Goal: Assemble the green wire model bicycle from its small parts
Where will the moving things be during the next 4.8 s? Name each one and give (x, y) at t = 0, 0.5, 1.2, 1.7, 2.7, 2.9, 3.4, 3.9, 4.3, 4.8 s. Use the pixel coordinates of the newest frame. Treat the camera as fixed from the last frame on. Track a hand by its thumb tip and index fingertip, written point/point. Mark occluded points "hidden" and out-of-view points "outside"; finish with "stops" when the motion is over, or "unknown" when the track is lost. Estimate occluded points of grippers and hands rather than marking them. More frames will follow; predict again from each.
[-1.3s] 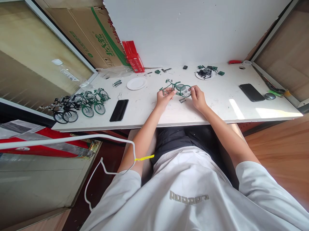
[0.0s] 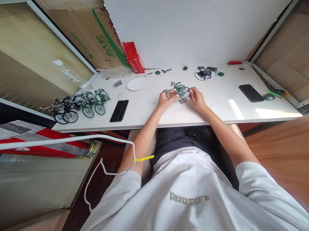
right hand: (190, 90)/(188, 93) (189, 90)/(188, 94) (189, 91)/(187, 94) (188, 91)/(187, 95) (187, 92)/(187, 96) stops

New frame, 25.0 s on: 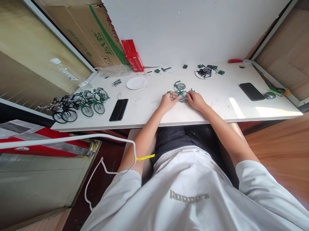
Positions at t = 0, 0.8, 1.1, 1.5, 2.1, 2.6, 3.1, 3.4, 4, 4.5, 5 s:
green model bicycle frame: (177, 93) (176, 93) (176, 93) (175, 92) (175, 92) (174, 90) (174, 90) (174, 90) (174, 91) (170, 87) (169, 87)
green spoked model wheel: (183, 97) (184, 96) (183, 96) (184, 95) (184, 95) (183, 93) (184, 91) (184, 92) (183, 94) (181, 90) (188, 95)
left hand: (180, 98)/(177, 97) (182, 97)/(177, 95) (183, 97)/(177, 94) (183, 97)/(177, 94) (182, 96)/(177, 94) (182, 95)/(177, 93) (182, 95)/(177, 93) (182, 95)/(177, 93) (183, 96)/(179, 94) (178, 92)/(175, 92) (174, 89)/(172, 90)
right hand: (186, 95)/(187, 98) (186, 94)/(187, 97) (186, 93)/(187, 97) (185, 93)/(187, 95) (184, 93)/(186, 95) (184, 92)/(187, 95) (188, 90)/(189, 94) (187, 90)/(188, 94) (186, 91)/(188, 95) (187, 90)/(186, 91) (191, 94)/(188, 92)

